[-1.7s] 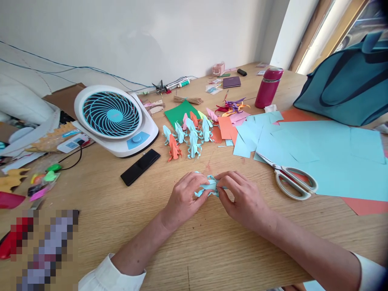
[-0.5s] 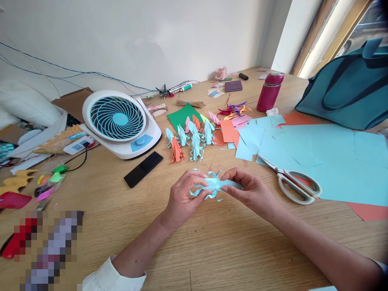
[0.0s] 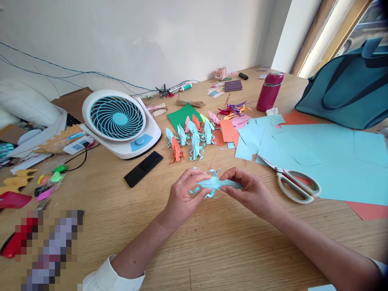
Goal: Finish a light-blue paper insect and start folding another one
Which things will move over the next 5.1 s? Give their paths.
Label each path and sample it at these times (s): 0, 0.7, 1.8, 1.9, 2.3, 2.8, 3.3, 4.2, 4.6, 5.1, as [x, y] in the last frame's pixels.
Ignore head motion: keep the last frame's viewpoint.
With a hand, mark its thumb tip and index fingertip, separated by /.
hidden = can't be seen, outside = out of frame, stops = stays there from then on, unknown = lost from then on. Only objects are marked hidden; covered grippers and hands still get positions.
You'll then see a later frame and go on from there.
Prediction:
light-blue paper insect: [214, 184] [215, 184] [215, 182] [215, 185] [213, 183] [212, 186] [216, 190] [215, 197] [215, 201] [216, 201]
left hand: [210, 189]/[214, 179] [208, 190]/[215, 178] [209, 190]/[212, 183] [212, 194]/[214, 182] [204, 194]/[210, 186] [206, 194]/[205, 187] [212, 203]/[210, 195] [217, 208]/[210, 204] [214, 208]/[211, 206] [213, 208]/[211, 205]
right hand: [221, 187]/[221, 183] [224, 184]/[222, 182] [226, 173]/[224, 173] [224, 174]/[223, 174] [226, 173]/[225, 166] [225, 169]/[224, 172] [223, 169]/[222, 171] [223, 178]/[216, 173] [223, 196]/[216, 198] [222, 197]/[217, 200]

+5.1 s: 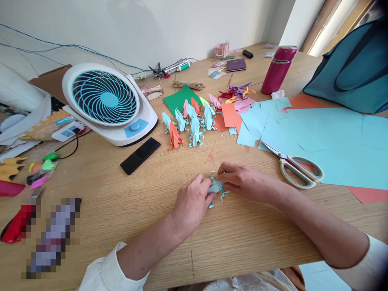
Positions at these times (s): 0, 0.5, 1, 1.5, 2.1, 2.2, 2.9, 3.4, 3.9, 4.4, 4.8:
left hand: [212, 194]/[211, 191] [212, 192]/[212, 190] [213, 193]/[211, 191] [212, 194]/[211, 193] [211, 195]/[211, 193] [211, 196]/[211, 193] [211, 195]/[212, 194] [211, 195]/[212, 195] [212, 196]/[212, 194] [212, 195]/[213, 193] [208, 187]/[209, 184]
right hand: [223, 183]/[217, 187] [222, 186]/[220, 189] [222, 185]/[221, 189] [224, 189]/[222, 190] [232, 191]/[216, 189] [232, 192]/[216, 189] [234, 191]/[217, 190] [234, 192]/[215, 191] [227, 185]/[221, 187] [224, 188]/[220, 191] [230, 181]/[220, 175]

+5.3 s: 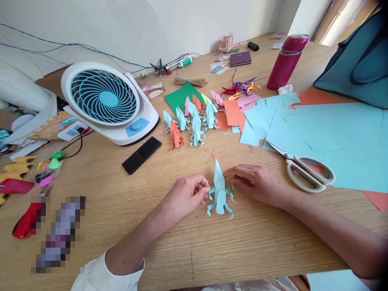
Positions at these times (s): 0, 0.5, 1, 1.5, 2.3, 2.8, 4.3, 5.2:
light-blue paper insect: [219, 191] [221, 191] [217, 179] [218, 186] [215, 190] [216, 184] [217, 193] [213, 142]
left hand: [208, 189]/[210, 195] [221, 180]/[215, 185] [215, 168]/[207, 173] [223, 179]/[219, 178] [223, 179]/[217, 184] [220, 172]/[216, 178] [224, 184]/[218, 178] [194, 158]/[194, 158]
right hand: [234, 179]/[225, 180] [237, 197]/[232, 192] [226, 195]/[236, 177] [222, 200]/[223, 199] [223, 197]/[220, 186] [222, 194]/[224, 184] [227, 190]/[222, 184] [222, 142]/[220, 138]

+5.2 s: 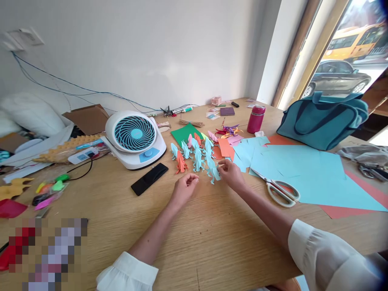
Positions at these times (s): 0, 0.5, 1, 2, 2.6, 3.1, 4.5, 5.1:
light-blue paper insect: [212, 168] [208, 182] [207, 186] [215, 192] [214, 195] [213, 198] [218, 198] [213, 201]
left hand: [199, 179]/[198, 180] [201, 169]/[201, 163] [202, 171]/[201, 162] [211, 179]/[211, 171] [212, 178]/[216, 172] [212, 180]/[218, 176] [211, 182]/[214, 182] [209, 182]/[211, 185]
right hand: [219, 168]/[218, 165] [217, 182]/[215, 175] [216, 186]/[213, 178] [215, 181]/[215, 184] [216, 181]/[216, 184] [216, 181]/[215, 184] [214, 183]/[213, 183] [212, 184]/[213, 189]

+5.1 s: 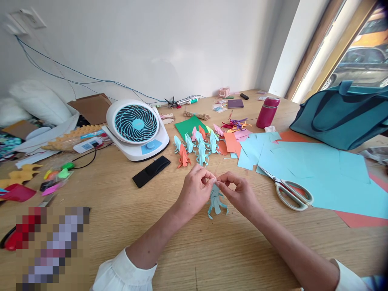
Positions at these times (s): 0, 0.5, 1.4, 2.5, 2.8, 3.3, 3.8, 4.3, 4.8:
light-blue paper insect: [216, 200] [212, 195] [218, 201] [219, 200] [225, 203] [222, 199] [217, 198] [221, 198] [223, 199]
left hand: [213, 179]/[215, 183] [217, 177]/[215, 179] [219, 180]/[217, 184] [218, 181]/[215, 184] [221, 182]/[218, 185] [220, 181]/[219, 184] [216, 179]/[216, 184] [222, 181]/[221, 184] [224, 181]/[221, 182]
right hand: [216, 182]/[217, 187] [219, 177]/[218, 181] [222, 179]/[220, 183] [219, 178]/[218, 181] [220, 177]/[221, 183] [220, 178]/[221, 183] [218, 178]/[220, 184] [221, 175]/[222, 185] [221, 175]/[223, 187]

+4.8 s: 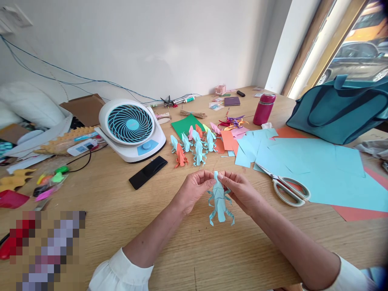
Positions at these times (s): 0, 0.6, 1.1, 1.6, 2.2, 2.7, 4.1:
light-blue paper insect: [219, 199] [220, 197] [216, 191] [216, 194] [216, 200] [218, 201] [214, 193]
left hand: [220, 180]/[217, 181] [220, 182]/[216, 178] [216, 179]/[213, 172] [216, 180]/[219, 176] [218, 181]/[220, 183] [222, 181]/[221, 186] [211, 171]/[210, 179]
right hand: [218, 174]/[220, 186] [218, 176]/[220, 185] [218, 174]/[218, 171] [219, 174]/[220, 174] [219, 175]/[222, 181] [219, 175]/[222, 185] [216, 176]/[214, 175]

